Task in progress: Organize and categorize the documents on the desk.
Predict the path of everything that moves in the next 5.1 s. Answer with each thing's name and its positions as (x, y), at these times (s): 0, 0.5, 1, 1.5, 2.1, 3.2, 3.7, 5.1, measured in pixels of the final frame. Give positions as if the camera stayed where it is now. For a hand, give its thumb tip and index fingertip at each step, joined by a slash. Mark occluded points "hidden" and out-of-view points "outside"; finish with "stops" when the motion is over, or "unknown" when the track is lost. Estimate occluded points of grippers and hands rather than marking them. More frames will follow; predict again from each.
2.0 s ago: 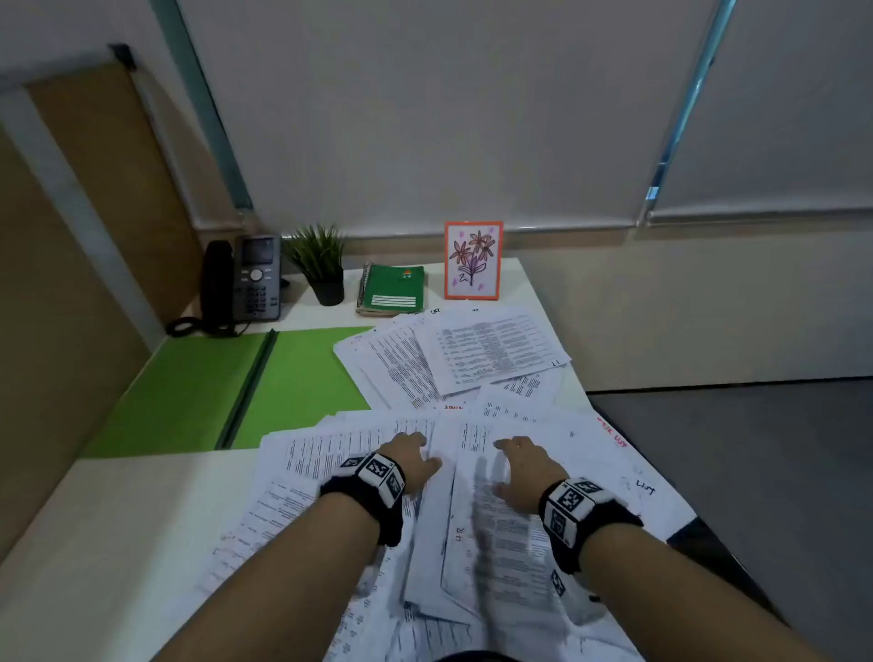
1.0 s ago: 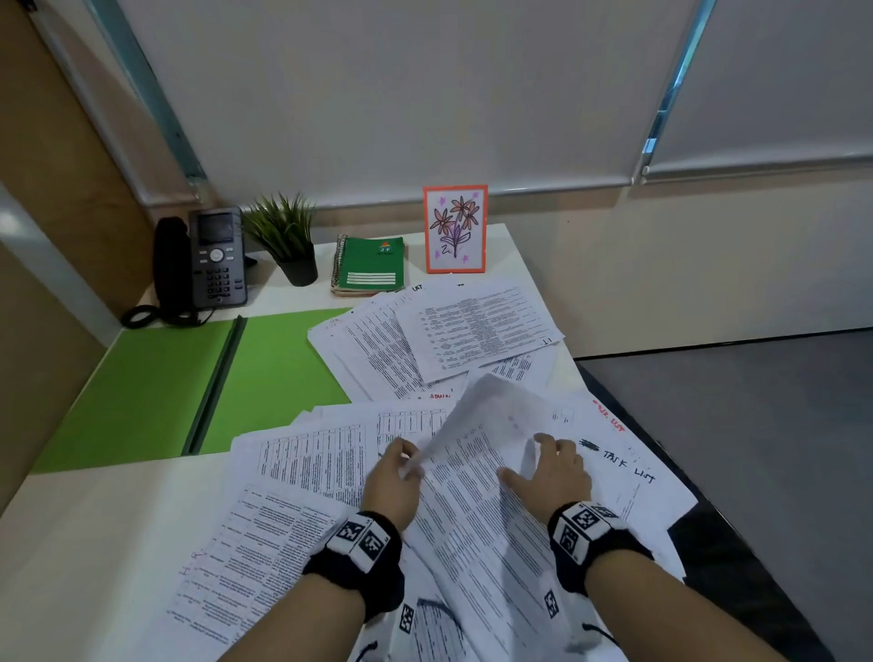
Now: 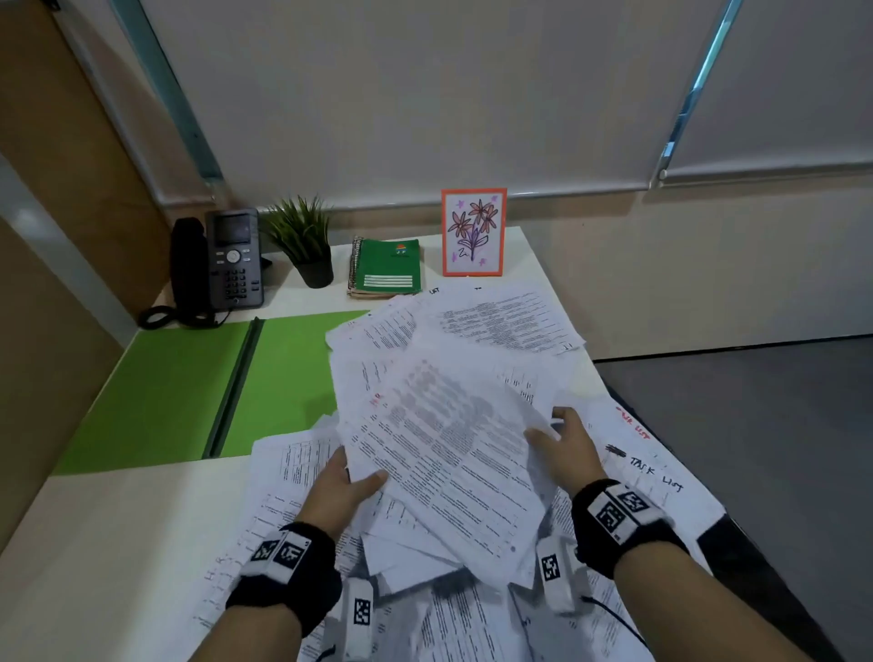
stack of printed documents: (447, 457) (448, 489) (418, 482) (426, 437) (408, 392) (255, 391) (233, 367) (250, 392)
printed sheets headed H.R.: (269, 579) (269, 579) (269, 579) (269, 579) (269, 579) (269, 579) (305, 621) (387, 469)
left hand: (391, 471)/(374, 444) (350, 512)/(347, 475) (362, 478)/(348, 467) (357, 451)/(354, 420) (364, 418)/(345, 390) (223, 443)/(200, 405) (216, 416)/(195, 393) (217, 435)/(211, 411)
right hand: (530, 427)/(543, 414) (576, 462)/(571, 457) (486, 506)/(504, 487) (470, 437)/(510, 421) (461, 418)/(477, 402) (350, 570)/(382, 484) (358, 548)/(387, 510) (489, 417)/(483, 427)

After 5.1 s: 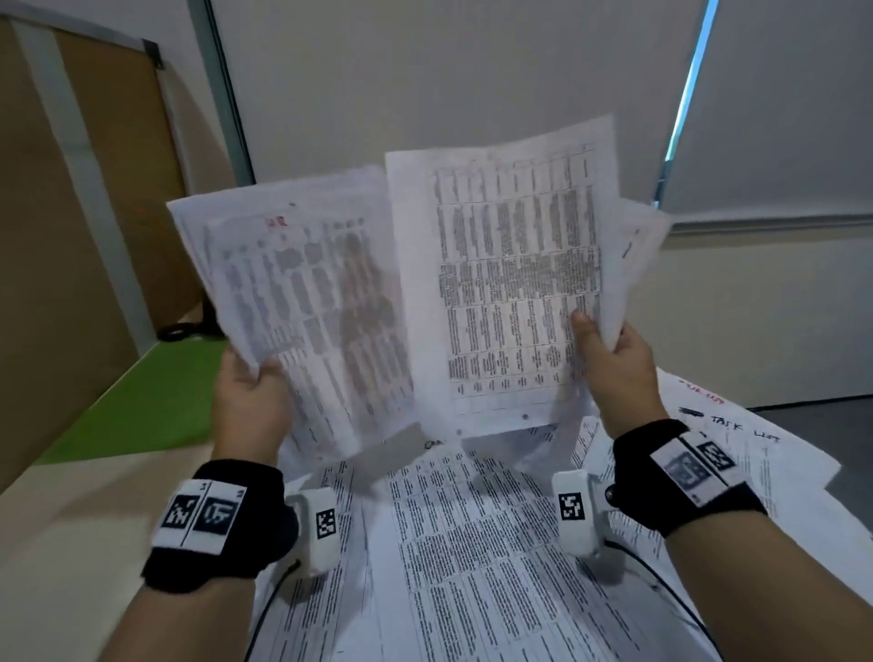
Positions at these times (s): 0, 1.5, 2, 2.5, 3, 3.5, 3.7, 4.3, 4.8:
stack of printed documents: (311, 314) (418, 336) (430, 356) (436, 358) (534, 335) (541, 343) (539, 348) (577, 339) (620, 298)
printed sheets headed H.R.: (507, 280) (418, 329) (430, 356) (436, 358) (534, 334) (540, 343) (538, 348) (577, 339) (620, 298)
printed sheets headed admin: (484, 553) (484, 553) (484, 553) (484, 553) (484, 553) (484, 553) (495, 571) (462, 523) (414, 424)
left hand: (271, 356)/(267, 332) (359, 352)/(320, 323) (346, 361)/(321, 344) (367, 401)/(351, 379) (395, 461)/(349, 462) (410, 480)/(361, 439) (407, 481)/(366, 462) (386, 416)/(374, 387) (316, 343)/(308, 325)
right hand: (577, 307)/(571, 322) (490, 341)/(540, 281) (496, 360)/(510, 338) (507, 374)/(509, 361) (595, 352)/(596, 341) (602, 363)/(602, 354) (600, 365)/(603, 357) (629, 363)/(634, 357) (663, 341)/(666, 336)

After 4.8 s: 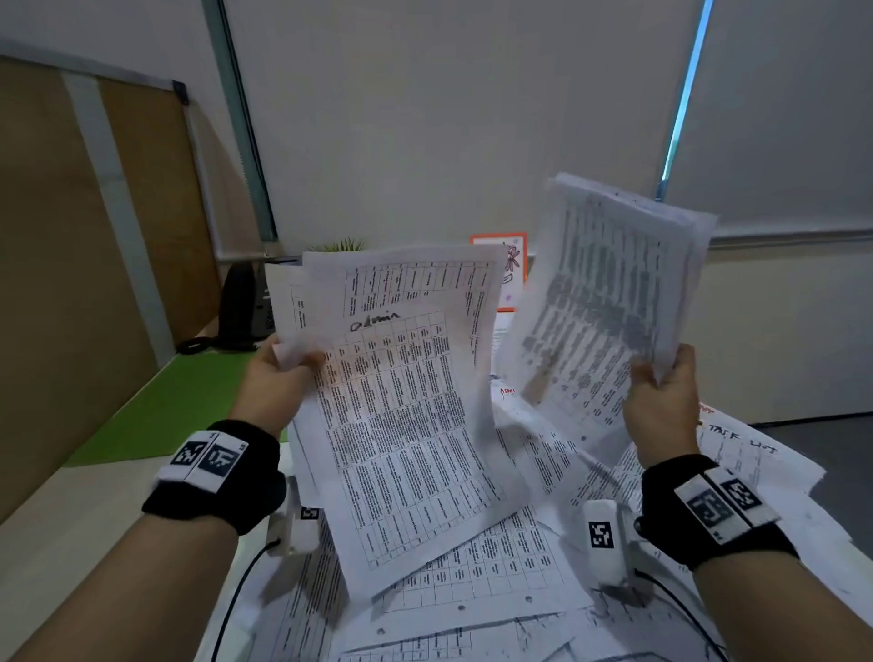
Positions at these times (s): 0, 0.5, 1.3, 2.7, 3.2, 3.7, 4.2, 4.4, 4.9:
stack of printed documents: (603, 311) (478, 357) (461, 392) (474, 377) (510, 368) (514, 370) (593, 330) (600, 317) (467, 373)
printed sheets headed admin: (402, 416) (438, 415) (464, 405) (471, 383) (510, 373) (516, 376) (594, 333) (601, 321) hidden
single sheet with printed table: (471, 573) (471, 573) (471, 573) (471, 573) (471, 573) (418, 539) (363, 389) (382, 381) (445, 424)
left hand: (323, 352)/(316, 336) (361, 325)/(362, 310) (389, 350)/(344, 295) (393, 430)/(373, 428) (407, 498)/(356, 473) (371, 477)/(330, 426) (329, 361)/(327, 343) (334, 355)/(331, 340) (378, 339)/(368, 331)
right hand: (643, 350)/(646, 346) (555, 359)/(542, 341) (530, 364)/(546, 341) (540, 385)/(541, 363) (565, 381)/(571, 363) (573, 385)/(578, 364) (625, 362)/(634, 345) (625, 355)/(635, 346) (504, 387)/(523, 346)

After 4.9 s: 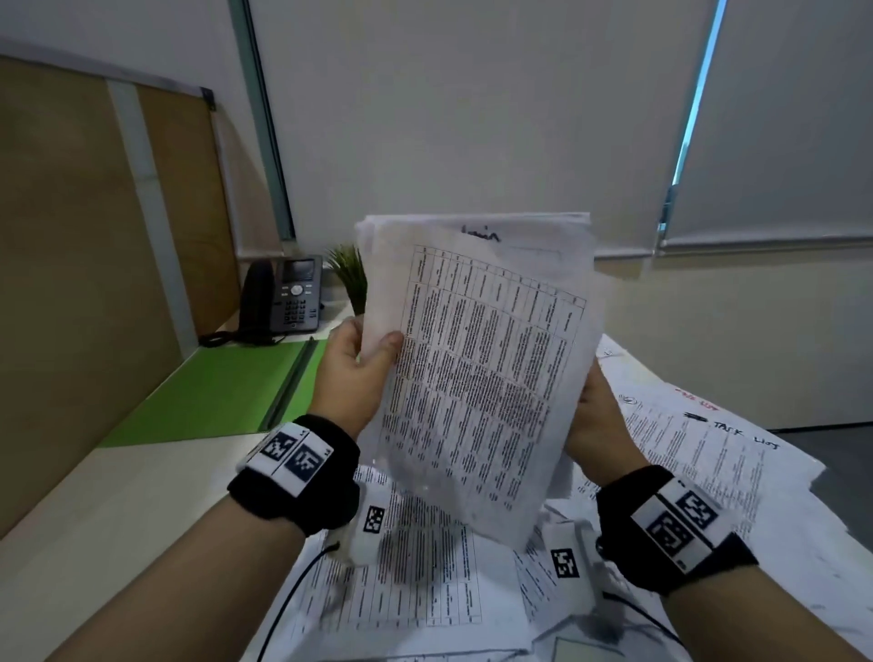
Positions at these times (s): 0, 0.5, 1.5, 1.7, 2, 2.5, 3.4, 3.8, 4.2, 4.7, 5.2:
stack of printed documents: (480, 362) (455, 370) (485, 364) (487, 364) (490, 365) (544, 329) (488, 309) (427, 372) (467, 324) (452, 368) (441, 368)
single sheet with printed table: (471, 382) (446, 361) (478, 363) (479, 360) (482, 360) (538, 327) hidden hidden hidden hidden hidden
bunch of sheets with printed tables: (416, 580) (416, 580) (416, 580) (416, 580) (384, 520) (356, 461) (368, 360) (375, 375) (430, 322) (429, 376) (414, 365)
left hand: (397, 330)/(388, 322) (380, 340)/(349, 325) (370, 443)/(338, 441) (373, 458)/(320, 467) (369, 466)/(332, 450) (334, 383)/(321, 360) (310, 272)/(310, 249) (331, 299)/(322, 284) (364, 368)/(356, 364) (385, 377)/(365, 362) (348, 349)/(331, 309)
right hand: (515, 375)/(534, 338) (513, 373)/(531, 336) (539, 376)/(543, 344) (539, 376)/(542, 347) (541, 376)/(543, 348) (587, 353)/(596, 331) (535, 309)/(530, 280) (493, 368)/(514, 329) (544, 339)/(555, 314) (549, 352)/(551, 325) (527, 355)/(528, 330)

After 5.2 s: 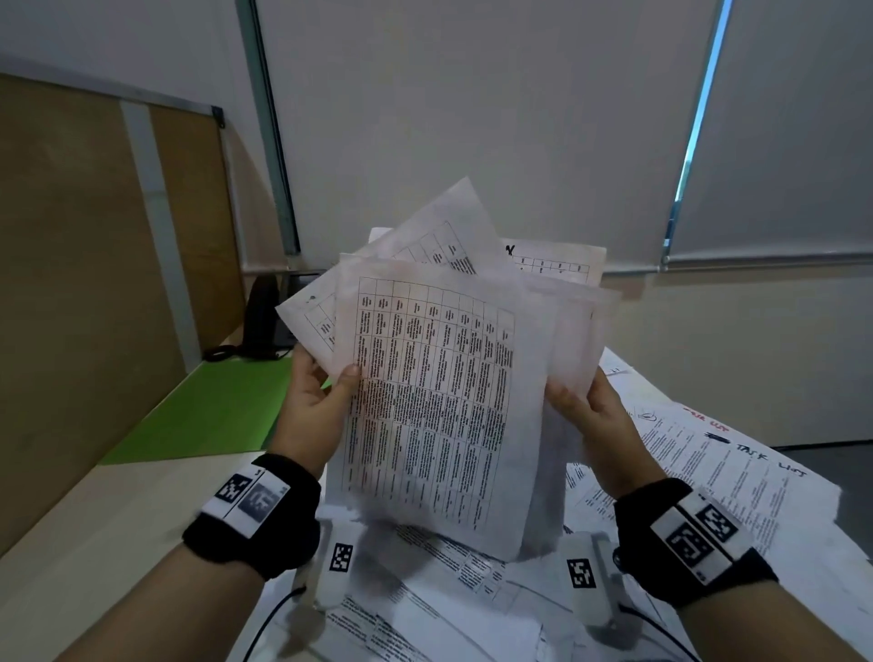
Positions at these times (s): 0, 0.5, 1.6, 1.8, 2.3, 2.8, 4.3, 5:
stack of printed documents: (450, 389) (447, 395) (435, 385) (438, 386) (441, 392) (455, 374) (493, 346) (408, 359)
bunch of sheets with printed tables: (436, 403) (438, 406) (432, 392) (437, 392) (441, 396) (456, 377) (505, 350) (416, 360)
printed sheets headed Task List in black: (723, 485) (723, 485) (723, 485) (723, 485) (723, 485) (723, 485) (685, 523) (686, 404)
left hand: (355, 368)/(339, 328) (360, 350)/(338, 294) (389, 353)/(320, 289) (375, 367)/(346, 326) (378, 392)/(355, 363) (386, 385)/(380, 352) (453, 367)/(446, 334) (369, 380)/(353, 345)
right hand: (539, 378)/(538, 351) (511, 392)/(550, 342) (496, 378)/(534, 344) (511, 387)/(525, 369) (518, 409)/(528, 384) (535, 420)/(541, 395) (699, 482)/(743, 422) (752, 377)/(751, 359)

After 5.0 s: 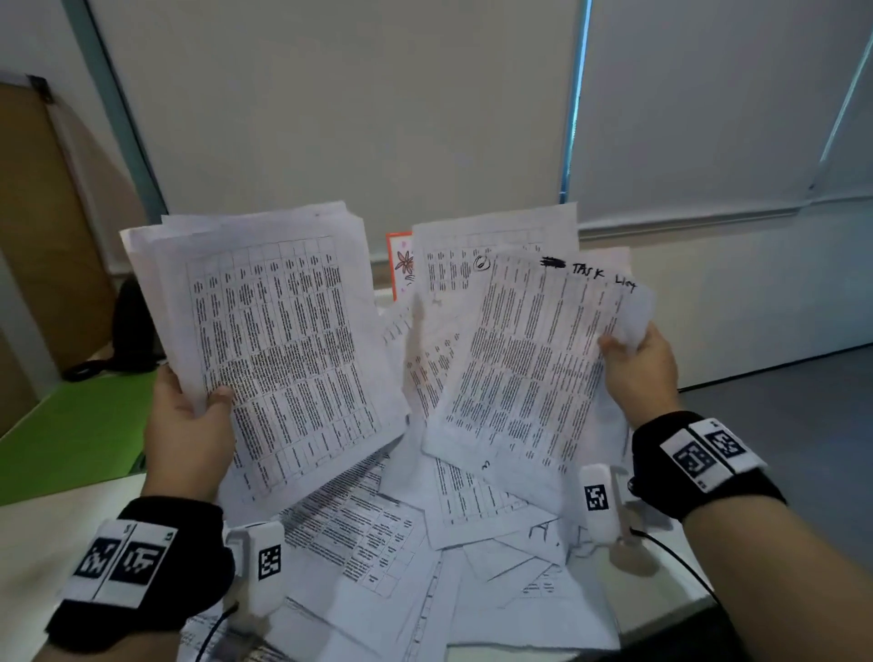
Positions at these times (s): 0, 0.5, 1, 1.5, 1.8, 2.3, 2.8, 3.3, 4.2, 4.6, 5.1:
stack of printed documents: (273, 355) (133, 366) (311, 411) (380, 419) (387, 443) (389, 478) (385, 486) (378, 497) (341, 366) (335, 351) (340, 353)
bunch of sheets with printed tables: (273, 355) (133, 366) hidden hidden hidden hidden hidden hidden hidden hidden hidden
printed sheets headed Task List in black: (525, 369) (514, 326) (429, 383) (380, 416) (387, 442) (382, 478) (388, 479) (367, 497) (303, 379) (286, 356) (289, 361)
left hand: (226, 383)/(203, 346) (99, 405)/(72, 378) (267, 444)/(275, 397) (268, 391)/(311, 393) (294, 448)/(295, 423) (303, 475)/(293, 478) (275, 480)/(275, 472) (304, 487)/(285, 454) (264, 373)/(223, 330) (237, 380)/(241, 359) (249, 360)/(236, 333)
right hand: (607, 334)/(607, 317) (595, 305)/(601, 287) (509, 344)/(508, 326) (445, 407)/(472, 363) (467, 409)/(481, 367) (437, 492)/(467, 441) (489, 466)/(451, 392) (443, 475)/(425, 388) (401, 334)/(424, 305) (420, 327)/(429, 311) (403, 345)/(413, 318)

